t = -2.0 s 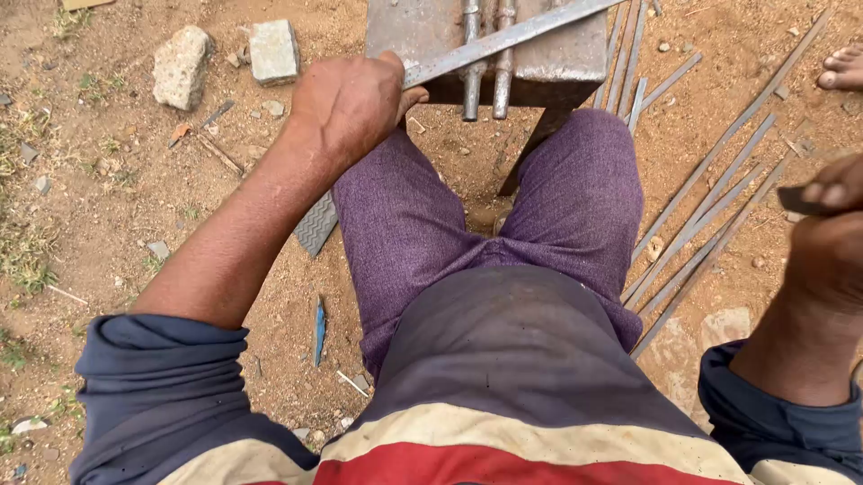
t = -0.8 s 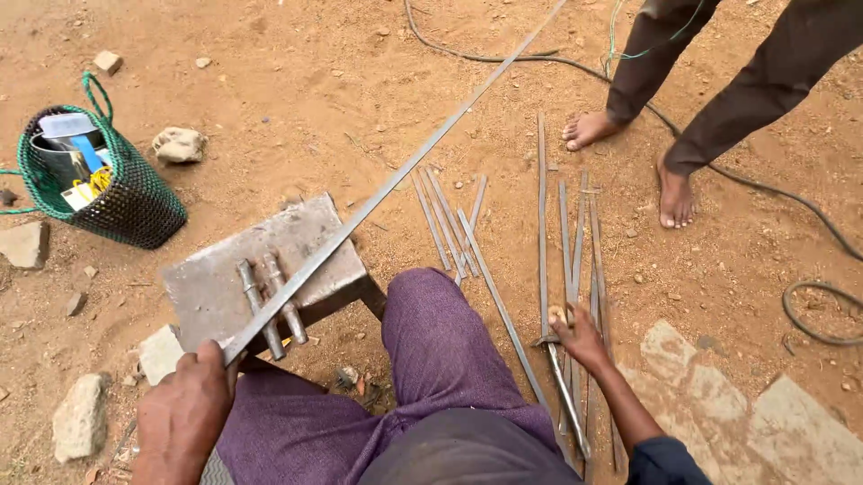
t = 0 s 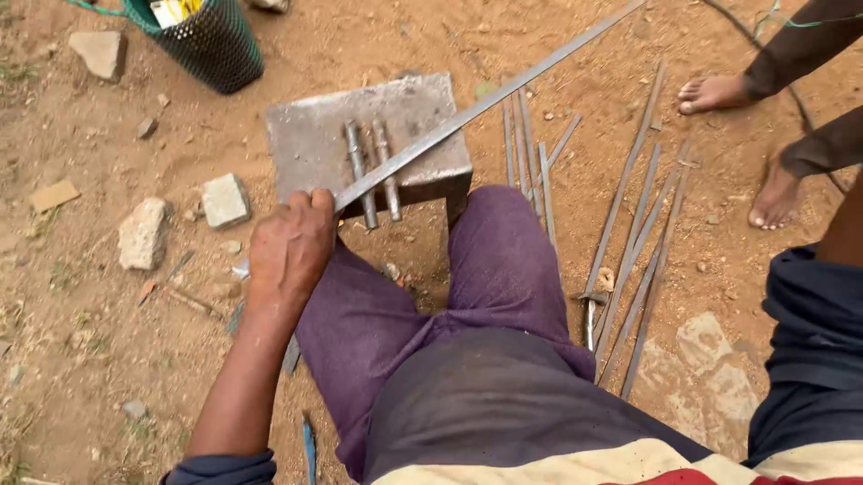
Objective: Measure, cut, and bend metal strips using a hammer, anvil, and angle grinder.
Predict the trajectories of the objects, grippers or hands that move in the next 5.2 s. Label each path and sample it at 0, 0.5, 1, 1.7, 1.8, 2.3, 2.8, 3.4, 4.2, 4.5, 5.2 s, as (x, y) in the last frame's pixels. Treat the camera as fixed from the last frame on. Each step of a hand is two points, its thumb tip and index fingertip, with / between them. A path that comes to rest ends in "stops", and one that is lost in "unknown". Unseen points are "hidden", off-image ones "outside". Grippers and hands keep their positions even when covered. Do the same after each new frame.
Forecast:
long flat metal strip: (485, 105) (458, 132) (467, 127) (462, 133) (461, 132) (471, 125) (510, 119) (526, 84) (523, 73) (540, 68) (573, 44)
medium-length cut metal strip: (549, 209) (549, 209) (579, 224) (577, 212) (581, 211) (591, 228) stops
left hand: (316, 213)/(311, 218) (335, 209)/(311, 214) (334, 215)/(315, 205) (319, 221)/(315, 198) (322, 219)/(318, 196) (323, 220)/(316, 199) (331, 226)/(327, 196) (336, 205)/(316, 191) (351, 194)/(329, 170) (366, 197)/(354, 153) (430, 213)/(424, 186)
right hand: (813, 42)/outside (621, 234)/(615, 226) (558, 255)/(561, 255) (557, 272)/(566, 277) (566, 268)/(566, 275) (561, 215)/(565, 208) (552, 222)/(553, 222) (609, 234)/(615, 227) outside outside outside

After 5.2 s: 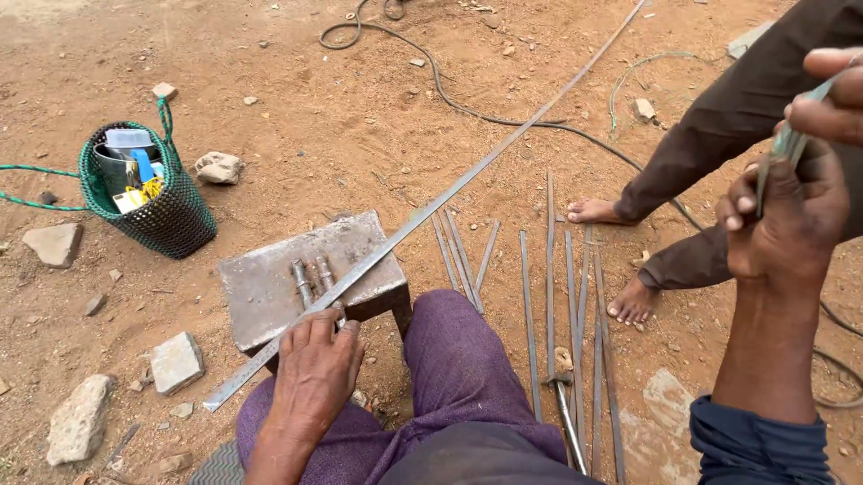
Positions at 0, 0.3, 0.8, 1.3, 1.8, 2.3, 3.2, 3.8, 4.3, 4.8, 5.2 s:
long flat metal strip: (452, 191) (331, 262) (331, 262) (331, 262) (331, 262) (331, 262) (312, 276) (353, 245) (321, 255) (286, 286) (280, 293)
cream and teal measuring tape: (785, 145) (537, 295) (473, 307) (425, 291) (400, 332) (333, 319) (324, 296) (321, 297) (288, 315) (228, 367) (198, 394)
left hand: (361, 346)/(352, 321) (478, 361)/(451, 299) (424, 333)/(426, 318) (325, 364)/(319, 344) (295, 379)/(288, 367) (206, 383)/(204, 375) (227, 377)/(224, 377) (196, 394)/(205, 374) outside/(84, 465) outside outside
right hand: (778, 169)/(774, 153) (530, 301)/(534, 265) (460, 281)/(459, 254) (471, 260)/(476, 250) (438, 302)/(442, 283) (431, 282)/(421, 269) (395, 242)/(406, 237) (395, 269)/(381, 235) (379, 226)/(380, 230) (277, 351)/(231, 396) (220, 359)/(206, 360)

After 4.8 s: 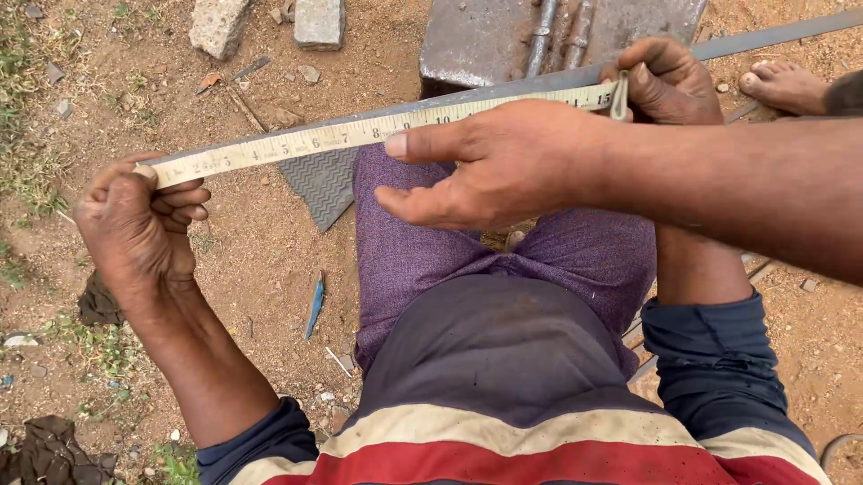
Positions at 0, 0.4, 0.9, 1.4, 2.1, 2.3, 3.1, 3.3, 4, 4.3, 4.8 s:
long flat metal strip: (539, 85) (520, 88) (484, 87) (489, 99) (460, 111) (464, 109) (532, 91) (533, 88) (544, 87) (551, 93) (557, 87)
cream and teal measuring tape: (384, 129) (344, 139) (336, 128) (342, 135) (349, 140) (352, 139) (377, 138) (376, 141) (379, 138) (374, 139) (501, 213)
left hand: (136, 167)/(157, 160) (148, 174)/(166, 161) (153, 166)/(172, 159) (164, 173)/(186, 163) (178, 186)/(170, 148) (176, 181)/(197, 158) (357, 109)/(354, 139) (361, 120)/(362, 139) (361, 127)/(365, 134) stops
right hand: (446, 149)/(383, 170) (379, 115)/(367, 106) (379, 113)/(369, 105) (379, 120)/(375, 117) (397, 117)/(385, 114) (396, 123)/(398, 101) (418, 135)/(402, 104) (415, 139)/(399, 104) (423, 130)/(397, 108) (408, 131)/(396, 105) (410, 124)/(386, 115)

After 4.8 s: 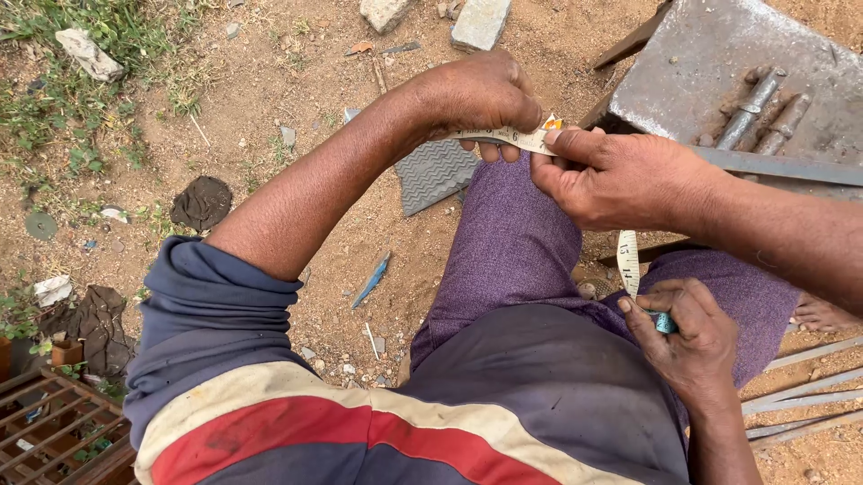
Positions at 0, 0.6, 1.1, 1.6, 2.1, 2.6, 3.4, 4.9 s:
long flat metal strip: (748, 163) (710, 158) (712, 159) (716, 161) (720, 160) (688, 154) (662, 133) (758, 157)
cream and teal measuring tape: (627, 256) (625, 260) (625, 260) (617, 258) (613, 256) (533, 191) (798, 307) hidden
left hand: (528, 124)/(524, 131) (531, 124)/(522, 130) (533, 123)/(526, 131) (526, 127)/(522, 134) (527, 128)/(519, 138) (526, 127)/(515, 137) (470, 163)/(499, 102) (549, 124)/(519, 128)
right hand: (576, 144)/(561, 126) (571, 165)/(562, 139) (568, 155)/(567, 125) (568, 147)/(567, 131) (570, 148)/(570, 134) (604, 265)/(571, 228) (720, 280)/(730, 297) (568, 120)/(600, 139)

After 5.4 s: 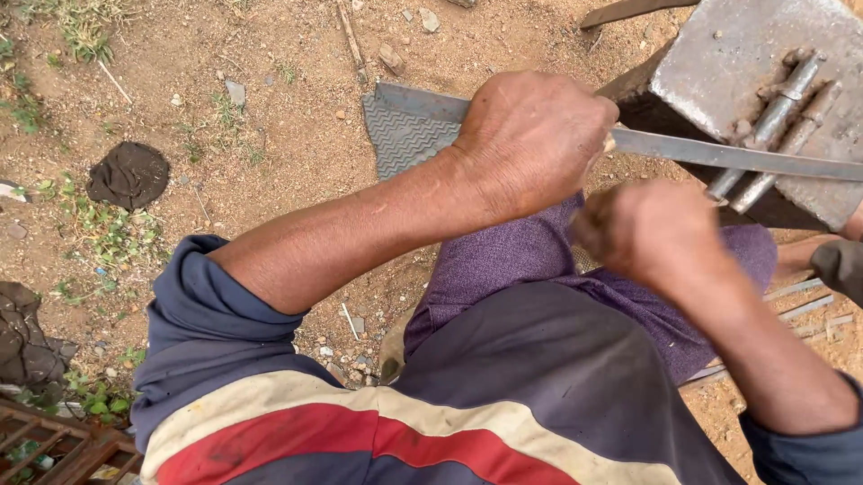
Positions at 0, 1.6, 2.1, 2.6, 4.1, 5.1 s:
long flat metal strip: (688, 151) (765, 169) (765, 169) (765, 169) outside outside
left hand: (579, 153)/(573, 145) outside outside outside/(861, 442) (790, 191)/(820, 169) (844, 204)/outside

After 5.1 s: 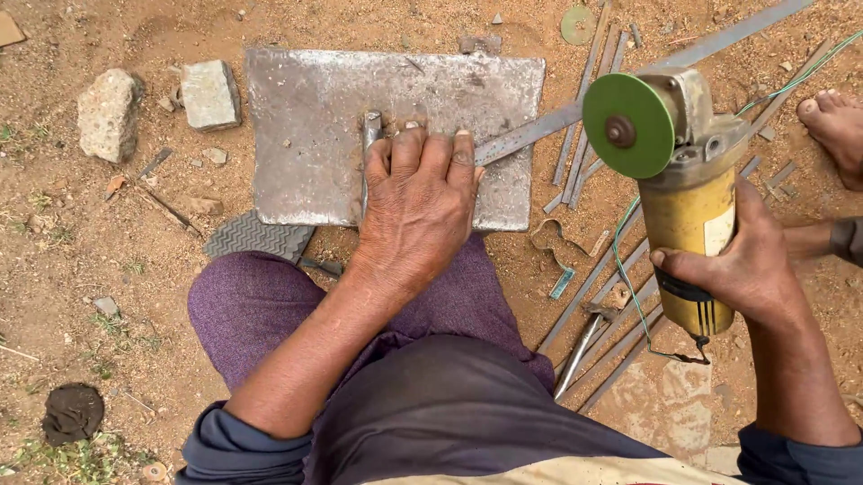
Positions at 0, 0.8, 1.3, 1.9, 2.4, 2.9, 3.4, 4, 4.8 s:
long flat metal strip: (560, 119) (535, 124) (535, 125) (529, 126) (529, 127) (531, 130) (532, 130) (636, 83) (542, 57)
yellow angle grinder with green disc: (681, 195) (674, 188) (676, 185) (673, 170) (674, 190) (665, 177) (659, 183) (661, 203) (664, 137)
left hand: (478, 178)/(463, 130) (462, 183)/(464, 134) (461, 184)/(466, 135) (460, 181)/(462, 135) (458, 178)/(461, 135) (455, 179)/(459, 135) (455, 177)/(459, 136) (450, 163)/(451, 121) (443, 101)/(451, 69)
right hand: (662, 256)/(694, 185) (655, 254)/(684, 176) (662, 250)/(696, 168) (659, 238)/(691, 147) (662, 250)/(695, 166) (653, 241)/(688, 162) (641, 244)/(680, 164) (639, 258)/(675, 183) (636, 201)/(677, 123)

